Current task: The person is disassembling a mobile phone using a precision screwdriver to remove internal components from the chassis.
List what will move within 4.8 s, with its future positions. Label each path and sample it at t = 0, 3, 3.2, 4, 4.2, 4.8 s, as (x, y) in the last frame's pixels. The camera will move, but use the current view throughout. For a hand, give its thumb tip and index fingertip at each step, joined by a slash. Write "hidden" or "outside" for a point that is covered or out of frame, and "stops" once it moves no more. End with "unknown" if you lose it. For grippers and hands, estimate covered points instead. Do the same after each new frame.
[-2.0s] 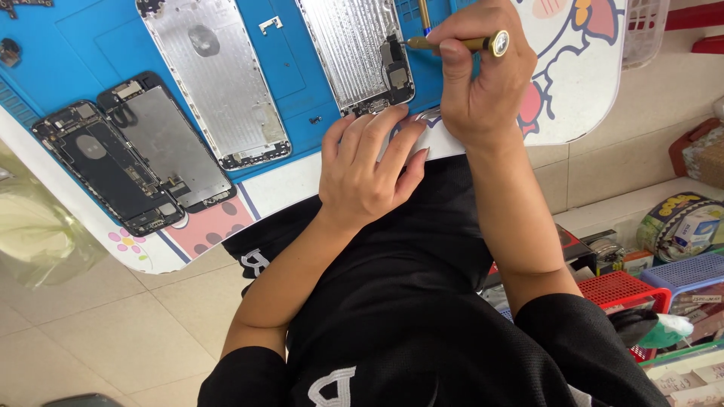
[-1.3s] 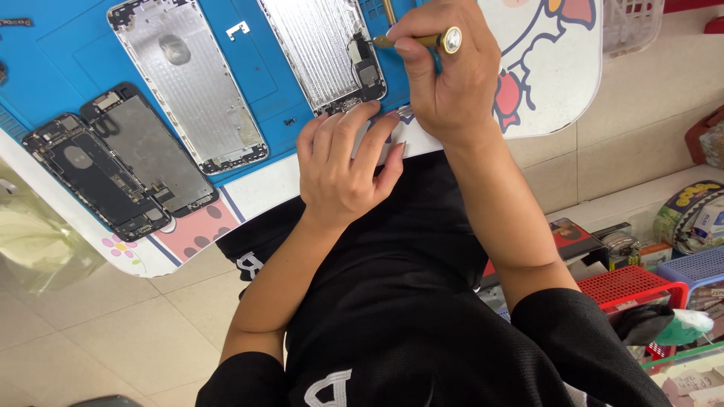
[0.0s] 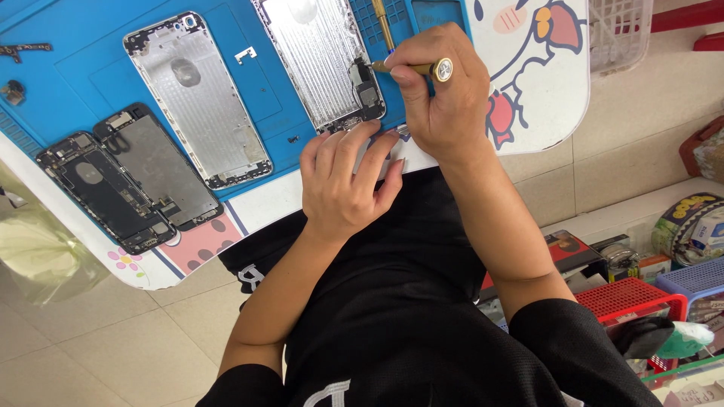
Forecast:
gold precision screwdriver: (409, 69) hidden hidden hidden hidden (437, 38)
left hand: (399, 158)/(390, 135) (394, 165)/(384, 141) (393, 165)/(385, 139) (395, 161)/(386, 137) (396, 159)/(377, 122) (397, 127)/(361, 79)

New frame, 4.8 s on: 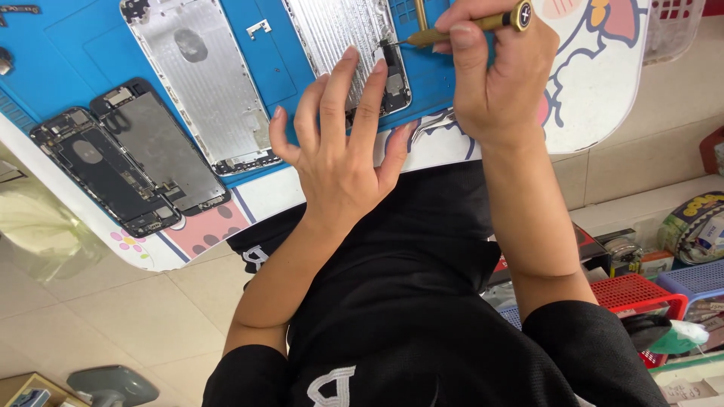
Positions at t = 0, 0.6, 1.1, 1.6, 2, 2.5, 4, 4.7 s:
gold precision screwdriver: (466, 28) (461, 29) (473, 37) (468, 39) (472, 38) (468, 47) (409, 73) hidden
left hand: (411, 122)/(376, 67) (408, 123)/(375, 70) (409, 127)/(373, 74) (408, 126)/(375, 77) (408, 128)/(384, 83) (406, 137)/(367, 84) (397, 135)/(360, 86) (386, 149)/(342, 104)
right hand: (464, 21)/(452, 22) (462, 22)/(450, 20) (481, 23)/(464, 29) (468, 23)/(455, 37) (489, 17)/(465, 23) (482, 36)/(465, 33) (402, 85)/(404, 79) (397, 75)/(409, 79)

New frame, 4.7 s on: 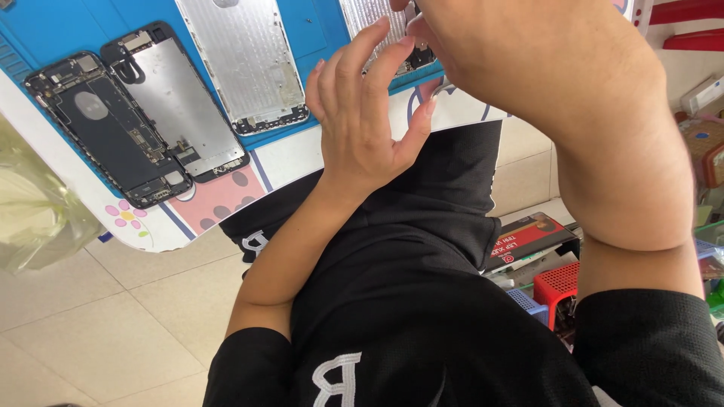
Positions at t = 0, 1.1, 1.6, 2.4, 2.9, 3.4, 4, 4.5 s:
gold precision screwdriver: hidden hidden (456, 12) (510, 17) (503, 15) (501, 18) (495, 24) (494, 20)
left hand: (430, 100)/(401, 43) (429, 104)/(391, 46) (428, 100)/(393, 42) (445, 85)/(408, 17) (447, 85)/(413, 21) (447, 78)/(419, 12) (431, 62)/(420, 14) (429, 60)/(418, 13)

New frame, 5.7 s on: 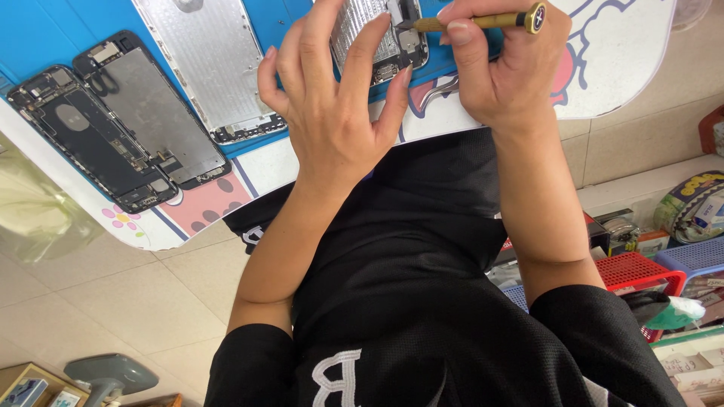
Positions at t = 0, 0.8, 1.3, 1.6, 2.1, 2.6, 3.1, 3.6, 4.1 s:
gold precision screwdriver: (475, 21) (482, 12) (481, 9) (477, 16) (478, 12) (480, 12) (483, 12) (492, 18) (496, 13)
left hand: (408, 71)/(379, 25) (406, 69)/(375, 16) (409, 68)/(376, 9) (410, 68)/(381, 17) (381, 46)/(371, 31) (393, 52)/(372, 24) (387, 45)/(369, 41) (375, 49)/(370, 46) (379, 48)/(371, 30)
right hand: (458, 19)/(457, 16) (475, 19)/(465, 11) (477, 13)/(470, 8) (472, 18)/(458, 12) (466, 10)/(461, 6) (473, 17)/(466, 11) (473, 15)/(474, 5) (491, 24)/(479, 11) (520, 15)/(473, 18)

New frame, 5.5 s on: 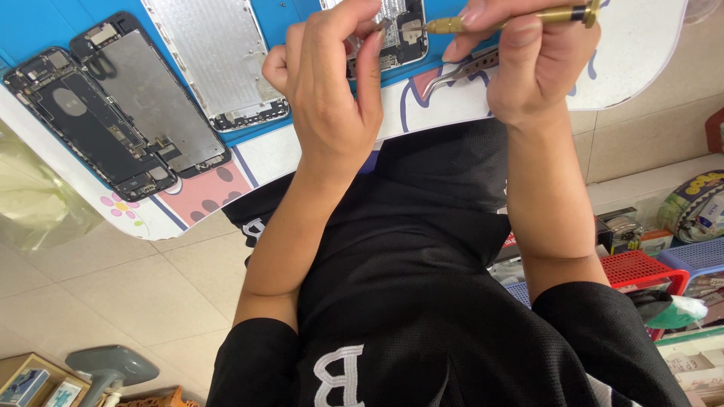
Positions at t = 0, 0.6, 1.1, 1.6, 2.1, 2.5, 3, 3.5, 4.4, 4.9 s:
thin black antenna cable: (387, 23) (389, 25) (389, 24) (386, 26) (385, 24) (385, 24) (384, 32) (256, 95) (201, 29) (196, 36)
left hand: (377, 32)/(371, 6) (380, 31)/(375, 7) (380, 33)/(376, 9) (379, 32)/(378, 1) (375, 34)/(374, 4) (376, 33)/(373, 7) (379, 46)/(375, 20) (235, 133)/(234, 107) (177, 74)/(160, 70) (160, 73)/(147, 64)
right hand: (534, 31)/(485, 16) (519, 20)/(473, 18) (519, 17)/(473, 18) (522, 19)/(474, 19) (514, 3)/(477, 20) (511, 6)/(474, 20) (529, 6)/(487, 7) (526, 12)/(493, 0) (512, 9)/(484, 1) (523, 14)/(490, 1)

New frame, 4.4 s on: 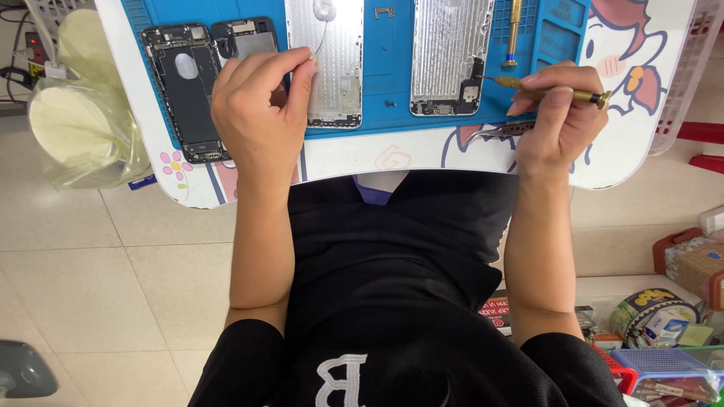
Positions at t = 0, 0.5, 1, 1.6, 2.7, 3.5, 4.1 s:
gold precision screwdriver: (547, 89) (554, 89) (561, 87) (576, 86) (542, 65) (576, 76) (595, 81)
left hand: (314, 62)/(306, 54) (301, 57)/(297, 47) (431, 119)/(430, 109) (459, 141)/(458, 138) (459, 142)/(455, 142) (456, 143)/(454, 141) (446, 199)/(429, 193)
right hand: (563, 87)/(538, 81) (572, 91)/(544, 81) (577, 91)/(550, 80) (584, 101)/(566, 77) (499, 76)/(515, 85) (510, 77)/(553, 91) (536, 67)/(575, 87)

